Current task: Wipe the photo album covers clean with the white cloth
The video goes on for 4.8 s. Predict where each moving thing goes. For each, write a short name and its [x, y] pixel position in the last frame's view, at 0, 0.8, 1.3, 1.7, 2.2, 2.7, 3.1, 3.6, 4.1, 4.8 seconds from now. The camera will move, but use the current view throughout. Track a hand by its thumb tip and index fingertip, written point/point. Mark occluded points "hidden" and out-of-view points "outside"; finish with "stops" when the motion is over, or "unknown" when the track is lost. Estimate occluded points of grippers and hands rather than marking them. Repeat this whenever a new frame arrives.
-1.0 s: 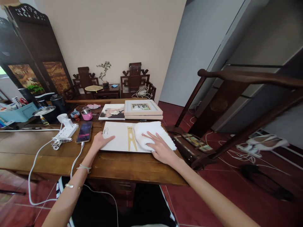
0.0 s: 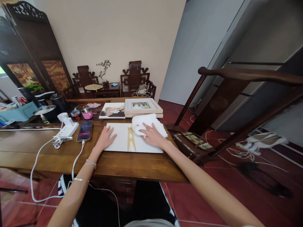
white cloth: [148, 127] [147, 126] [154, 144] [149, 128] [152, 138] [151, 133] [150, 137] [140, 142] [137, 127] [131, 131]
right hand: [144, 137]/[138, 134] [143, 132]/[138, 129] [155, 159]/[147, 158] [144, 135]/[139, 132] [151, 151]/[144, 148] [147, 146]/[141, 143] [147, 151]/[141, 149] [133, 155]/[127, 152] [129, 135]/[127, 133] [124, 141]/[121, 138]

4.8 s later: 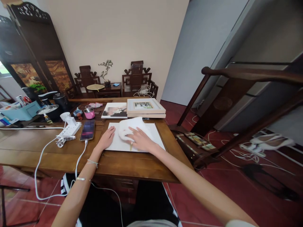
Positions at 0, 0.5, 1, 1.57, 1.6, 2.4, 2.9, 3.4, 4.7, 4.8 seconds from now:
white cloth: [134, 131] [131, 150] [129, 129] [131, 130] [131, 129] [128, 124] [143, 124] [156, 142] stops
right hand: [128, 141]/[124, 138] [124, 166]/[117, 160] [121, 139]/[117, 134] [122, 139]/[119, 135] [121, 137]/[119, 133] [117, 132]/[117, 127] [131, 127]/[131, 123] [151, 156]/[148, 154] [157, 161]/[147, 157] [157, 160]/[147, 156]

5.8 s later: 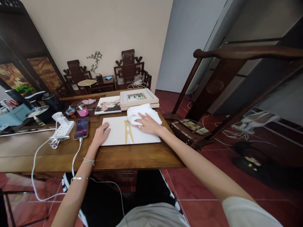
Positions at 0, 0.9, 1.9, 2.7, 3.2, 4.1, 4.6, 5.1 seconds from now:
white cloth: [143, 116] [145, 116] [147, 116] [140, 119] [133, 135] [128, 128] [125, 136] [124, 122]
right hand: [137, 126]/[134, 123] [138, 125]/[136, 122] [139, 122]/[137, 119] [129, 123]/[126, 121] [130, 151]/[124, 150] [121, 140]/[117, 137] [117, 153]/[113, 148] [115, 130]/[114, 127]

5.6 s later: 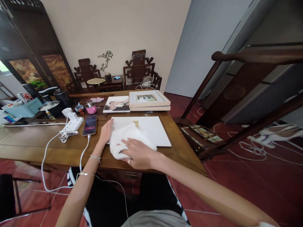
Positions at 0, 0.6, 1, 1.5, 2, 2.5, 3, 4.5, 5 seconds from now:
white cloth: [131, 141] [122, 118] [144, 116] [159, 138] [153, 119] [157, 130] [157, 125] [151, 121] [143, 139]
left hand: [110, 121]/[115, 119] [116, 128]/[120, 126] stops
right hand: [123, 157]/[120, 154] [111, 124]/[112, 119] [135, 118]/[135, 115] [156, 152]/[154, 152] [146, 126]/[144, 124] [154, 141]/[151, 138] [149, 132]/[148, 130] [141, 121]/[138, 121] [134, 152]/[130, 149]

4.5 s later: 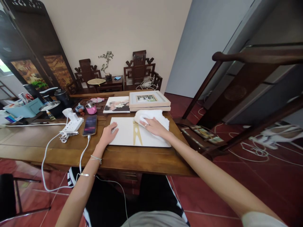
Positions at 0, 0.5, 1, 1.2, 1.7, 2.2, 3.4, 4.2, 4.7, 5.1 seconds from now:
white cloth: [151, 122] [143, 140] [140, 121] [141, 135] [136, 120] [137, 138] [132, 120] [155, 121] [155, 126] [156, 123]
right hand: [141, 122]/[138, 121] [134, 152]/[130, 150] [129, 129]/[127, 127] [129, 149]/[126, 145] [124, 129]/[122, 127] [128, 151]/[124, 148] [121, 123]/[122, 119] [150, 122]/[149, 121] [151, 128]/[149, 128] [150, 120]/[149, 119]

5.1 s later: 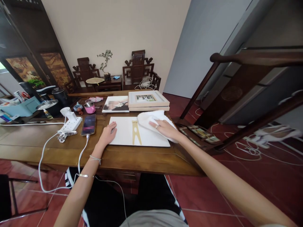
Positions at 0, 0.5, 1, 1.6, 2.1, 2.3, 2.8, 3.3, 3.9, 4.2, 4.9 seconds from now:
white cloth: [155, 122] [157, 128] [158, 128] [150, 119] [143, 139] [142, 130] [139, 133] [139, 119] [134, 135] [135, 119] [134, 127]
right hand: [149, 120]/[148, 118] [153, 129]/[151, 132] [151, 133]/[150, 132] [140, 120]/[138, 120] [135, 156]/[133, 154] [132, 137]/[130, 133] [134, 150]/[127, 147] [128, 126]/[126, 122] [128, 153]/[124, 149] [124, 124]/[123, 121] [126, 135]/[124, 130]

